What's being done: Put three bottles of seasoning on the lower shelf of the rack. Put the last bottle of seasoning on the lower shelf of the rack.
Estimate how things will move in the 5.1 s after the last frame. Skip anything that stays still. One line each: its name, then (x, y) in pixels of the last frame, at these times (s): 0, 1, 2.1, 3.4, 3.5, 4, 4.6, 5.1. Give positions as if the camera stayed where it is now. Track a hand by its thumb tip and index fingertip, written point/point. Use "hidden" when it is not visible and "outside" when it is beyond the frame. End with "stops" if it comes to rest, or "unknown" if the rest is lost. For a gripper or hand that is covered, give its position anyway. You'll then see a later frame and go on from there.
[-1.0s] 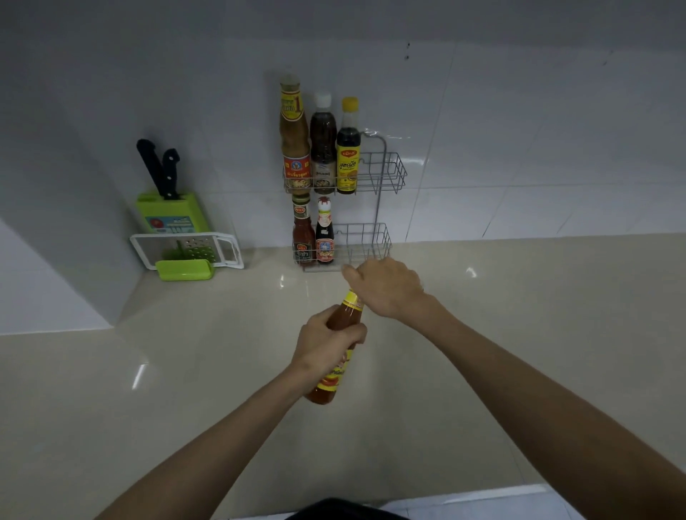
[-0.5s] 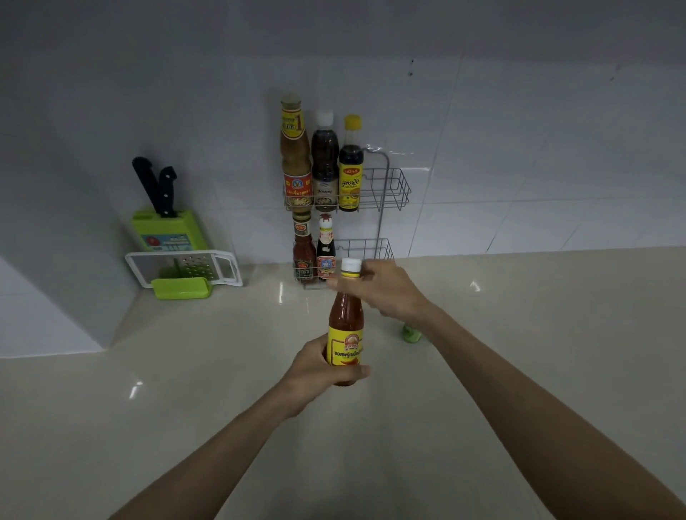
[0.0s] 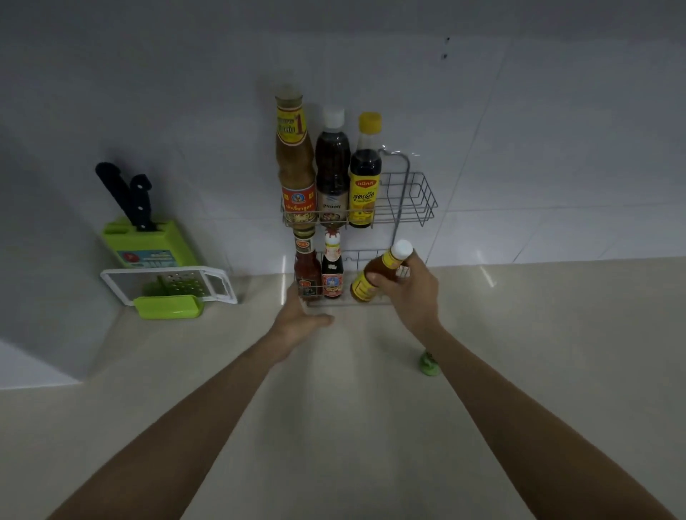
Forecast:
orange chili sauce bottle with yellow label and white cap: (378, 273) (355, 270) stops
small dark sauce bottle with green label: (429, 361) hidden (434, 355) (388, 368) (385, 366) (386, 393) (390, 364) (393, 311)
green bottle cap: hidden hidden (463, 372) (415, 341) (407, 332) (408, 355) (406, 304) (405, 276)
left hand: (336, 317)/(305, 281) (323, 306)/(304, 261) (449, 369)/(440, 342) (410, 378)/(416, 358) (407, 376)/(411, 357) (411, 396)/(418, 382) (419, 385)/(396, 353) (399, 363)/(373, 311)
right hand: (368, 277)/(388, 259) (348, 276)/(361, 256) (460, 383)/(463, 366) (403, 323)/(418, 329) (404, 317)/(397, 308) (394, 348)/(398, 329) (394, 316)/(412, 333) (393, 311)/(395, 286)

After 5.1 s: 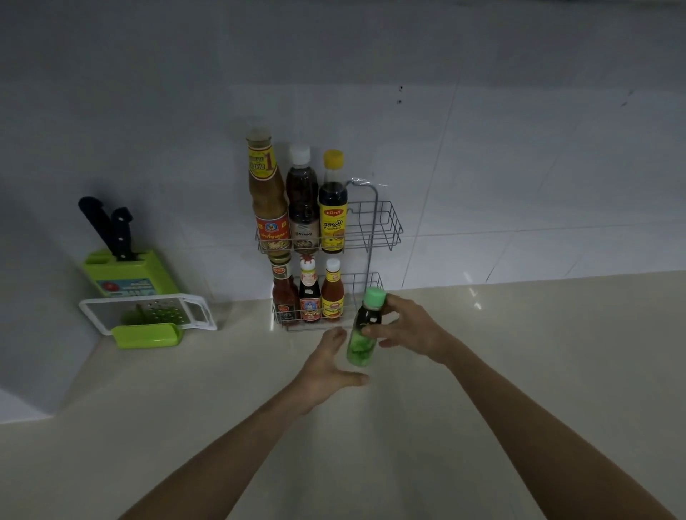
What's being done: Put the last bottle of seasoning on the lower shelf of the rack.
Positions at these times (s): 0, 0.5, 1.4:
small dark sauce bottle with green label: (364, 331) (358, 287) (353, 297)
green bottle cap: (374, 297) (361, 273) (355, 282)
left hand: (370, 382)/(347, 332) (349, 327)/(322, 290) (339, 332)/(321, 292)
right hand: (363, 331)/(366, 307) (357, 295)/(359, 276) (348, 294)/(358, 286)

